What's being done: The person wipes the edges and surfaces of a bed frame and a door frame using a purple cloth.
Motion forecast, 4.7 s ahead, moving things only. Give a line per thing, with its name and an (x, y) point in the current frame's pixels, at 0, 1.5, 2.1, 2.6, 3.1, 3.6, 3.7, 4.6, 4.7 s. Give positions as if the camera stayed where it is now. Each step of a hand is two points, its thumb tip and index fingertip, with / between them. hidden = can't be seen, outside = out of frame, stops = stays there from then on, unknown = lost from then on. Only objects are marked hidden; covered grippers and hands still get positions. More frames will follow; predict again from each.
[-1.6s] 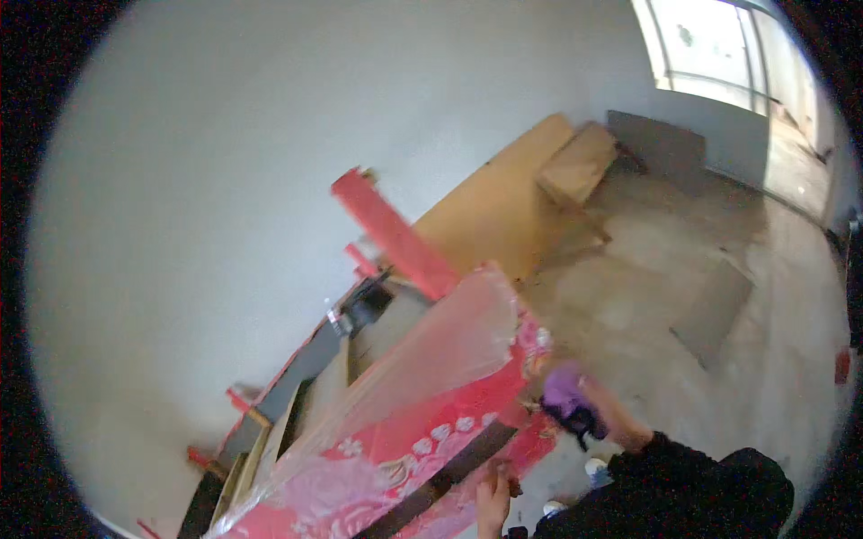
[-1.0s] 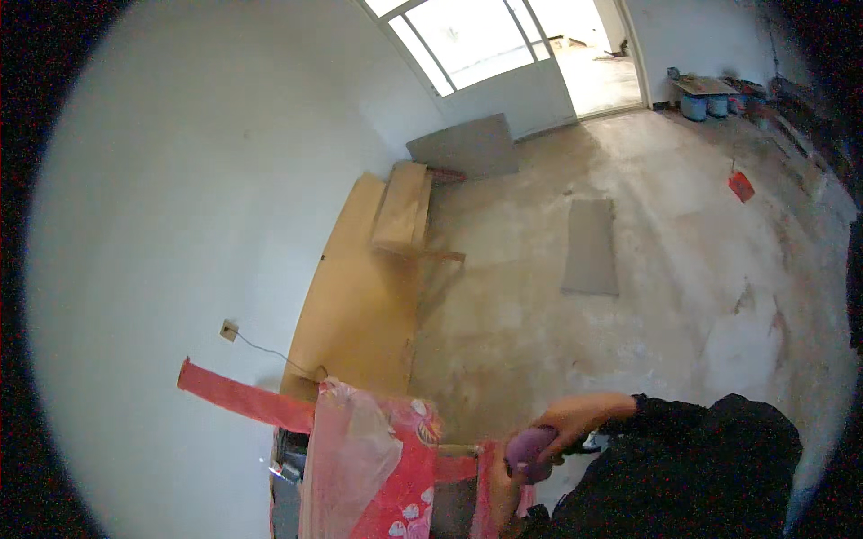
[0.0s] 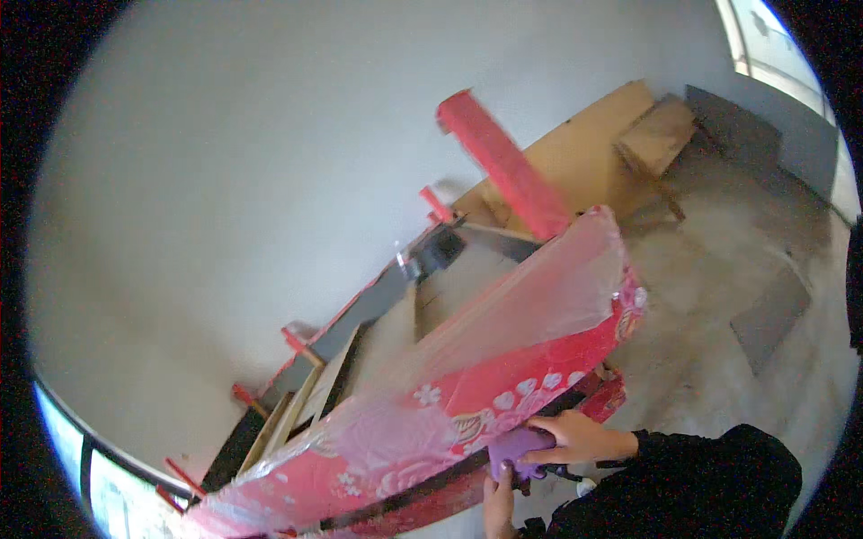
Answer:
purple cloth: (518, 451) (517, 449) (616, 388) (562, 414) (526, 451) (647, 381) (654, 381) (500, 476) (498, 479)
left hand: (513, 463)/(515, 461) (492, 464)/(503, 463) (595, 386)/(595, 391) (505, 453)/(519, 463) (497, 474)/(507, 468) (597, 416)/(601, 417) (602, 413)/(599, 411) (501, 494)/(505, 491) (494, 495)/(492, 489)
right hand: (529, 462)/(531, 430) (524, 459)/(522, 429) (628, 395)/(633, 378) (569, 418)/(561, 417) (537, 446)/(526, 437) (659, 381)/(649, 374) (666, 381)/(655, 374) (510, 480)/(506, 461) (506, 482)/(502, 462)

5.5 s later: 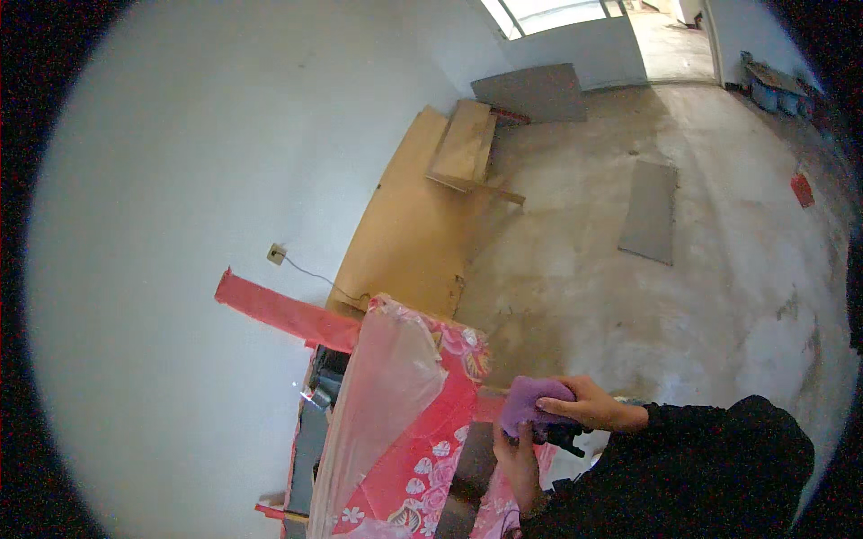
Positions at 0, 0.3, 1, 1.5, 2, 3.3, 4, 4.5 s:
purple cloth: (534, 407) (496, 447) (476, 482) (542, 381) (490, 427) (508, 391) (466, 484) (509, 384)
left hand: (525, 424)/(513, 411) (496, 461)/(478, 454) (485, 493)/(477, 490) (535, 395)/(522, 390) (494, 442)/(482, 440) (506, 408)/(492, 403) (471, 498)/(469, 495) (498, 406)/(494, 401)
right hand: (541, 405)/(535, 399) (500, 446)/(495, 440) (476, 484)/(473, 481) (547, 376)/(543, 374) (491, 423)/(487, 419) (513, 385)/(510, 383) (465, 479)/(462, 476) (528, 377)/(524, 363)

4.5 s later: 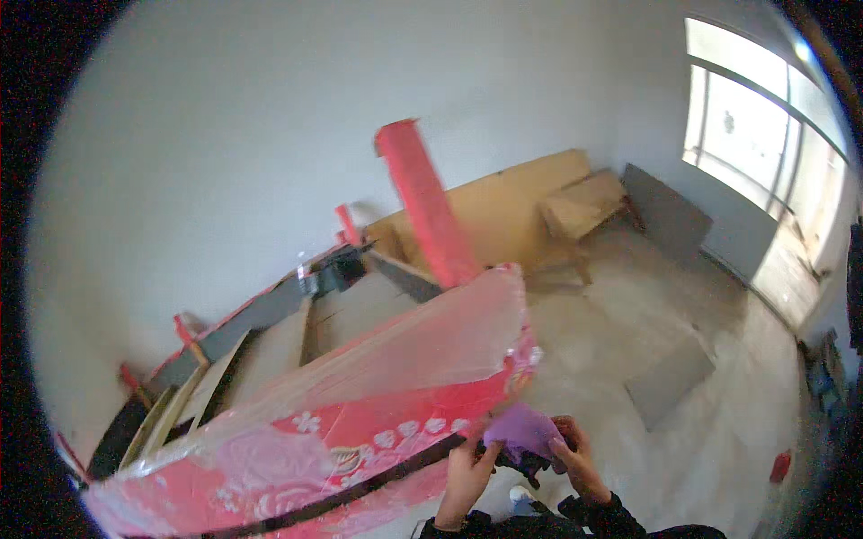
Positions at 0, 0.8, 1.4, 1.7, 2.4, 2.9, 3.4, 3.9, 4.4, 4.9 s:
purple cloth: (522, 434) (401, 473) (459, 445) (547, 428) (404, 476) (422, 464) (545, 410) (413, 470) (400, 475) (552, 415)
left hand: (496, 445)/(492, 438) (379, 499)/(389, 498) (434, 465)/(448, 473) (515, 443)/(518, 450) (384, 503)/(404, 512) (395, 484)/(416, 489) (513, 427)/(523, 436) (387, 499)/(404, 499) (370, 501)/(389, 504) (512, 430)/(521, 447)
right hand: (547, 442)/(548, 428) (432, 464)/(431, 443) (490, 434)/(487, 421) (576, 424)/(567, 420) (430, 459)/(427, 451) (451, 449)/(449, 436) (575, 406)/(569, 407) (437, 454)/(435, 448) (426, 465)/(425, 459) (580, 415)/(577, 405)

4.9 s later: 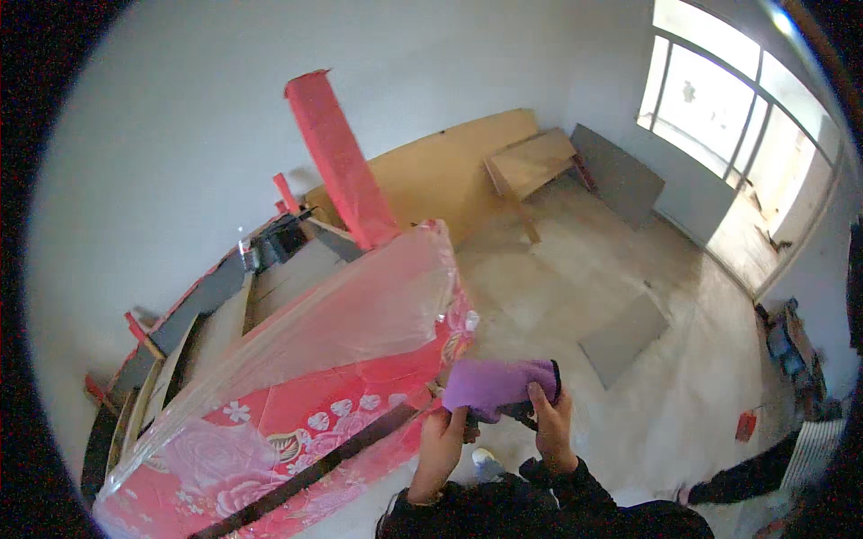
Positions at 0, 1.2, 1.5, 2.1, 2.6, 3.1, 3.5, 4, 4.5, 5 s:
purple cloth: (499, 385) (374, 437) (472, 394) (393, 436) (323, 520) (420, 413) (520, 385) (391, 428) (322, 476) (493, 407)
left hand: (458, 403)/(470, 419) (341, 456)/(352, 460) (433, 403)/(443, 422) (376, 449)/(387, 438) outside/(306, 530) (407, 443)/(378, 435) (485, 426)/(471, 399) (386, 464)/(352, 453) (318, 510)/(294, 508) (446, 435)/(443, 420)
right hand: (528, 385)/(525, 374) (408, 463)/(404, 450) (497, 416)/(495, 402) (395, 471)/(386, 460) (364, 529)/(357, 522) (450, 409)/(435, 409) (533, 376)/(519, 367) (395, 422)/(397, 406) (344, 469)/(348, 478) (513, 417)/(499, 418)

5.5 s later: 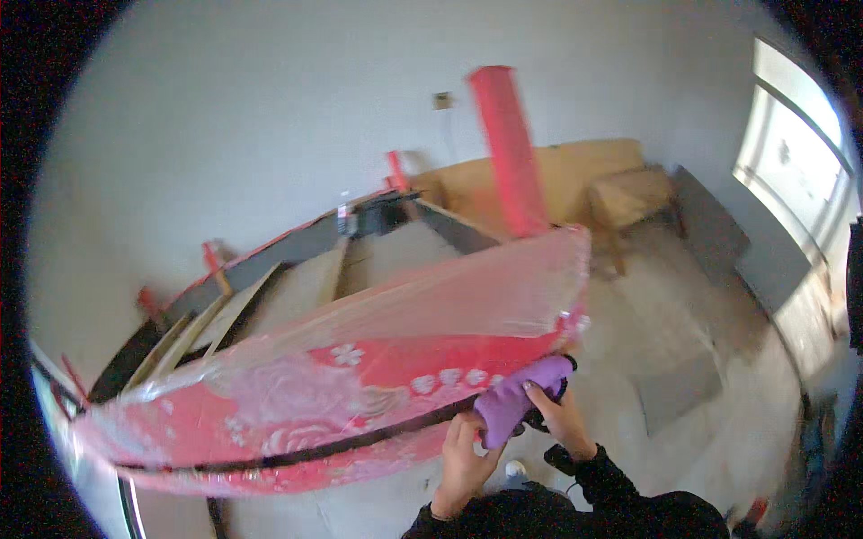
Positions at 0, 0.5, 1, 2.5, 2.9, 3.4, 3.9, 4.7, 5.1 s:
purple cloth: (520, 398) (404, 457) (493, 411) (462, 415) (536, 403) (439, 422) (375, 453) (559, 397) (460, 411)
left hand: (498, 437)/(485, 427) (390, 482)/(354, 474) (464, 423)/(445, 408) (454, 425)/(423, 416) (503, 412)/(495, 395) (411, 428)/(403, 420) (372, 467)/(340, 464) (536, 416)/(531, 404) (443, 431)/(426, 417)
right hand: (528, 390)/(530, 378) (420, 455)/(416, 449) (508, 411)/(508, 398) (484, 403)/(474, 407) (549, 403)/(548, 402) (450, 428)/(464, 417) (401, 439)/(411, 462) (572, 404)/(586, 396) (477, 408)/(486, 383)

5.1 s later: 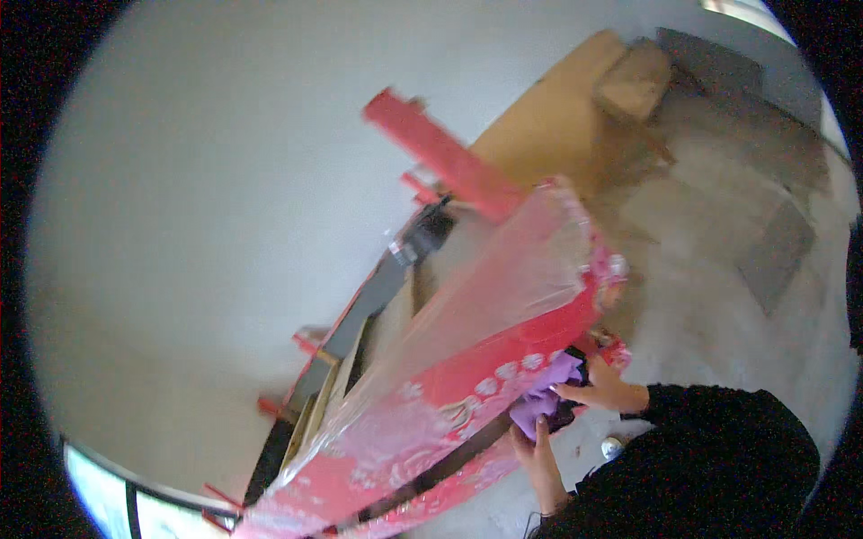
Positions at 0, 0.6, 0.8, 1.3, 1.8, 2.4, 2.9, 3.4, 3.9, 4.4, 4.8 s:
purple cloth: (547, 395) (509, 439) (551, 397) (618, 343) (520, 448) (547, 401) (637, 328) (485, 473) (555, 385) (667, 330) (512, 405)
left hand: (540, 419)/(524, 410) (512, 452)/(486, 456) (540, 411)/(520, 408) (600, 369)/(596, 355) (504, 468)/(490, 463) (542, 410)/(512, 414) (625, 366)/(614, 353) (481, 490)/(471, 487) (537, 410)/(518, 411) (632, 358)/(628, 339) (499, 435)/(505, 431)
right hand: (557, 389)/(559, 360) (529, 414)/(526, 421) (575, 387)/(567, 386) (626, 350)/(630, 335) (534, 437)/(525, 419) (584, 384)/(573, 386) (647, 318)/(652, 309) (497, 466)/(500, 449) (577, 368)/(575, 360) (685, 319)/(682, 321) (515, 392)/(515, 386)

